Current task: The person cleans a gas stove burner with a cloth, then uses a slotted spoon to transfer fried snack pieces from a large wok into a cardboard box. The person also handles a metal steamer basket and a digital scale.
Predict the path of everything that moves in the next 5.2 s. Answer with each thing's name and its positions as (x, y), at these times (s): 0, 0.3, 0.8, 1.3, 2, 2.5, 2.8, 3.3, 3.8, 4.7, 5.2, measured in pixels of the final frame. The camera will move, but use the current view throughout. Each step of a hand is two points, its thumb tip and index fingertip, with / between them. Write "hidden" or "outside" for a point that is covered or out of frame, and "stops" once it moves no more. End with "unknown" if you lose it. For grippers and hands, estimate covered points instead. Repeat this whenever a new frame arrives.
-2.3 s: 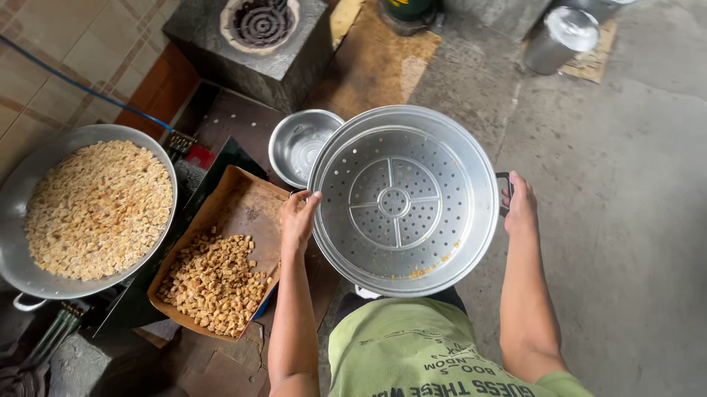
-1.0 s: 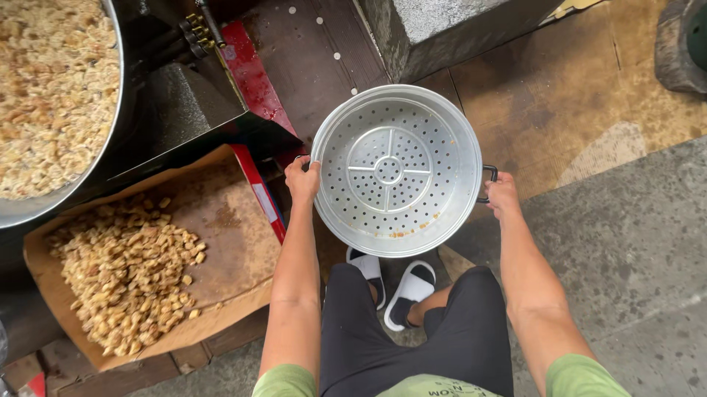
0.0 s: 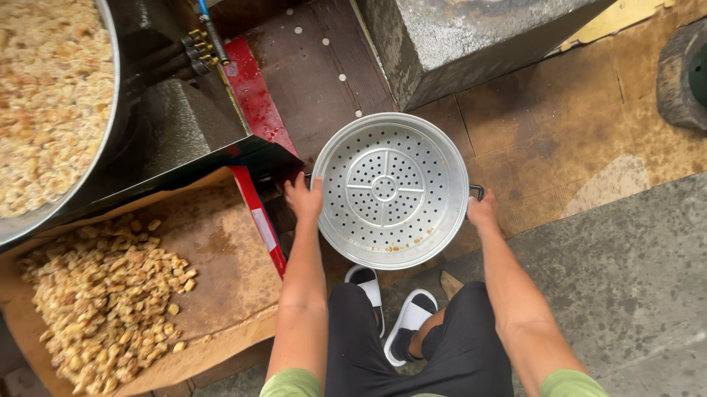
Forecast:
left hand: (323, 179)/(305, 172) (407, 232)/(396, 207) outside/(234, 367) outside outside outside outside outside outside outside outside
right hand: (469, 191)/(480, 185) (421, 217)/(382, 220) outside/(264, 348) outside outside outside/(132, 375) outside/(143, 365) outside outside outside/(53, 369) (78, 255)/(115, 238)

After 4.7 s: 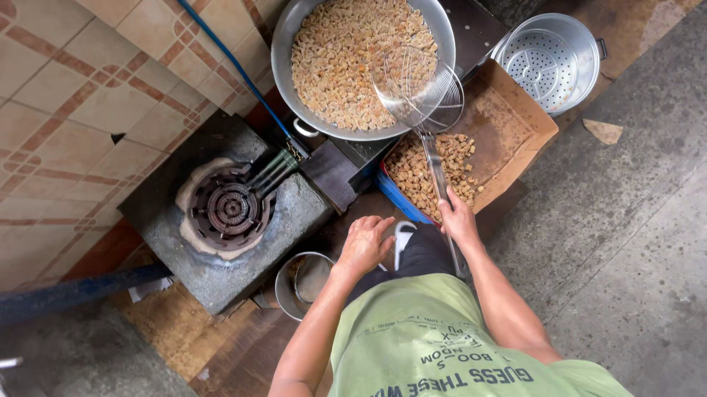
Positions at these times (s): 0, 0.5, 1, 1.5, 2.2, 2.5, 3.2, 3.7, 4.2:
long-handled wire skimmer: (421, 104) (410, 25) (376, 29) (348, 60) (407, 50) (429, 48) (450, 27) (408, 0) (373, 27)
left hand: (394, 241)/(392, 220) (390, 209)/(385, 191) (387, 192)/(383, 174) (371, 193)/(367, 174) (431, 163)/(419, 147) (470, 157)/(458, 141) (481, 155)/(471, 137) (445, 155)/(437, 137) (441, 148)/(431, 132)
right hand: (442, 202)/(449, 187) (431, 119)/(439, 110) (420, 126)/(425, 115) (415, 141)/(420, 129) (468, 120)/(462, 108) (483, 113)/(476, 101) (485, 105)/(484, 94) (449, 88)/(450, 79) (432, 101)/(429, 91)

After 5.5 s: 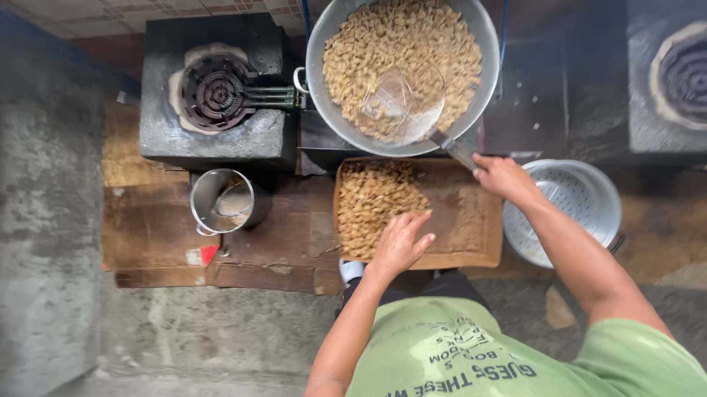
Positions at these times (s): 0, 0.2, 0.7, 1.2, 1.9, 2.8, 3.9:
long-handled wire skimmer: (412, 114) (408, 118) (447, 116) (465, 60) (444, 35) (400, 87) (446, 106)
left hand: (432, 236)/(427, 214) (457, 235)/(450, 213) (479, 251)/(472, 226) (518, 213)/(506, 191) (540, 173)/(522, 152) (509, 156)/(488, 134) (488, 202)/(469, 169)
right hand: (469, 171)/(468, 154) (486, 169)/(483, 152) (506, 174)/(506, 158) (511, 132)/(512, 119) (490, 89)/(487, 77) (476, 119)/(469, 107) (522, 151)/(516, 134)

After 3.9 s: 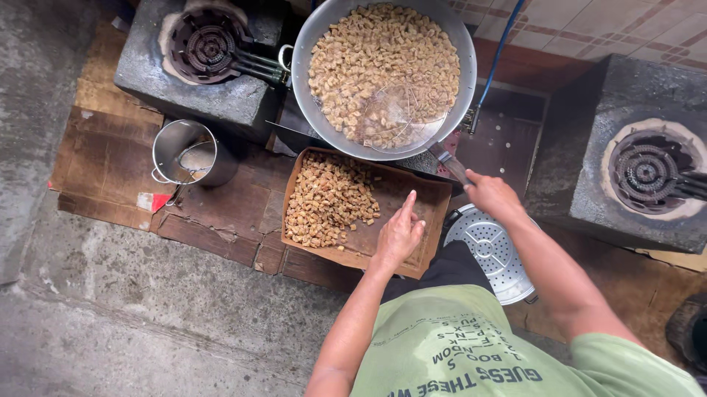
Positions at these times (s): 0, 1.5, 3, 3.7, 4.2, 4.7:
long-handled wire skimmer: (411, 126) (399, 54) (416, 115) (443, 80) (403, 47) (372, 88)
left hand: (422, 224)/(412, 190) (458, 175)/(443, 148) (434, 209)/(427, 178) (458, 196)/(453, 164) (454, 180)/(443, 150) (448, 190)/(436, 162)
right hand: (466, 186)/(466, 169) (445, 114)/(445, 103) (471, 170)/(472, 153) (475, 141)/(479, 129) (450, 109)/(451, 99) (441, 136)/(437, 125)

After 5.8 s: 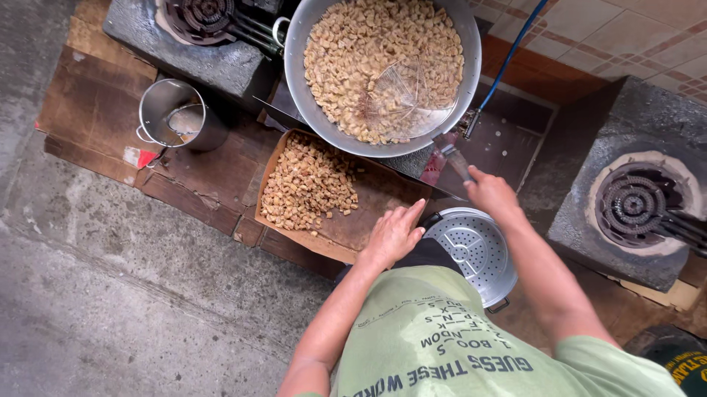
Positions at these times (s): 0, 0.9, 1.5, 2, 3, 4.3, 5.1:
long-handled wire skimmer: (420, 110) (410, 66) (378, 86) (368, 110) (422, 102) (371, 103) (402, 122)
left hand: (423, 232)/(423, 198) (438, 220)/(435, 184) (428, 211)/(418, 177) (424, 220)/(414, 187) (423, 237)/(424, 201) (411, 215)/(402, 182) (410, 235)/(406, 200)
right hand: (470, 186)/(474, 168) (448, 141)/(452, 131) (429, 143)/(430, 132) (436, 166)/(434, 154) (464, 181)/(470, 165) (427, 162)/(427, 148) (457, 186)/(459, 168)

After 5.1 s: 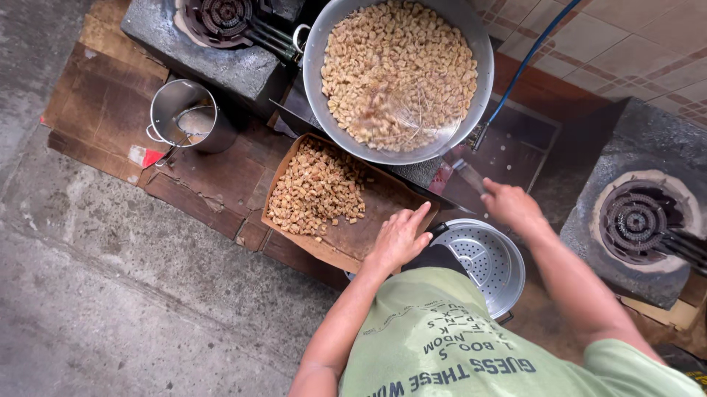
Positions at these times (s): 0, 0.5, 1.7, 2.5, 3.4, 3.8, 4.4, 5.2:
long-handled wire skimmer: (422, 126) (440, 101) (383, 82) (396, 119) (444, 98) (438, 66) (387, 81) (408, 123)
left hand: (429, 237)/(426, 202) (451, 230)/(455, 196) (433, 215)/(426, 181) (430, 245)/(427, 208) (462, 224)/(464, 188) (454, 216)/(448, 180) (444, 216)/(437, 180) (430, 241)/(428, 205)
right hand: (475, 191)/(477, 173) (484, 186)/(490, 172) (437, 147)/(437, 136) (456, 185)/(457, 168) (484, 172)/(489, 159) (469, 139)/(471, 128) (443, 154)/(444, 142) (472, 183)/(473, 168)

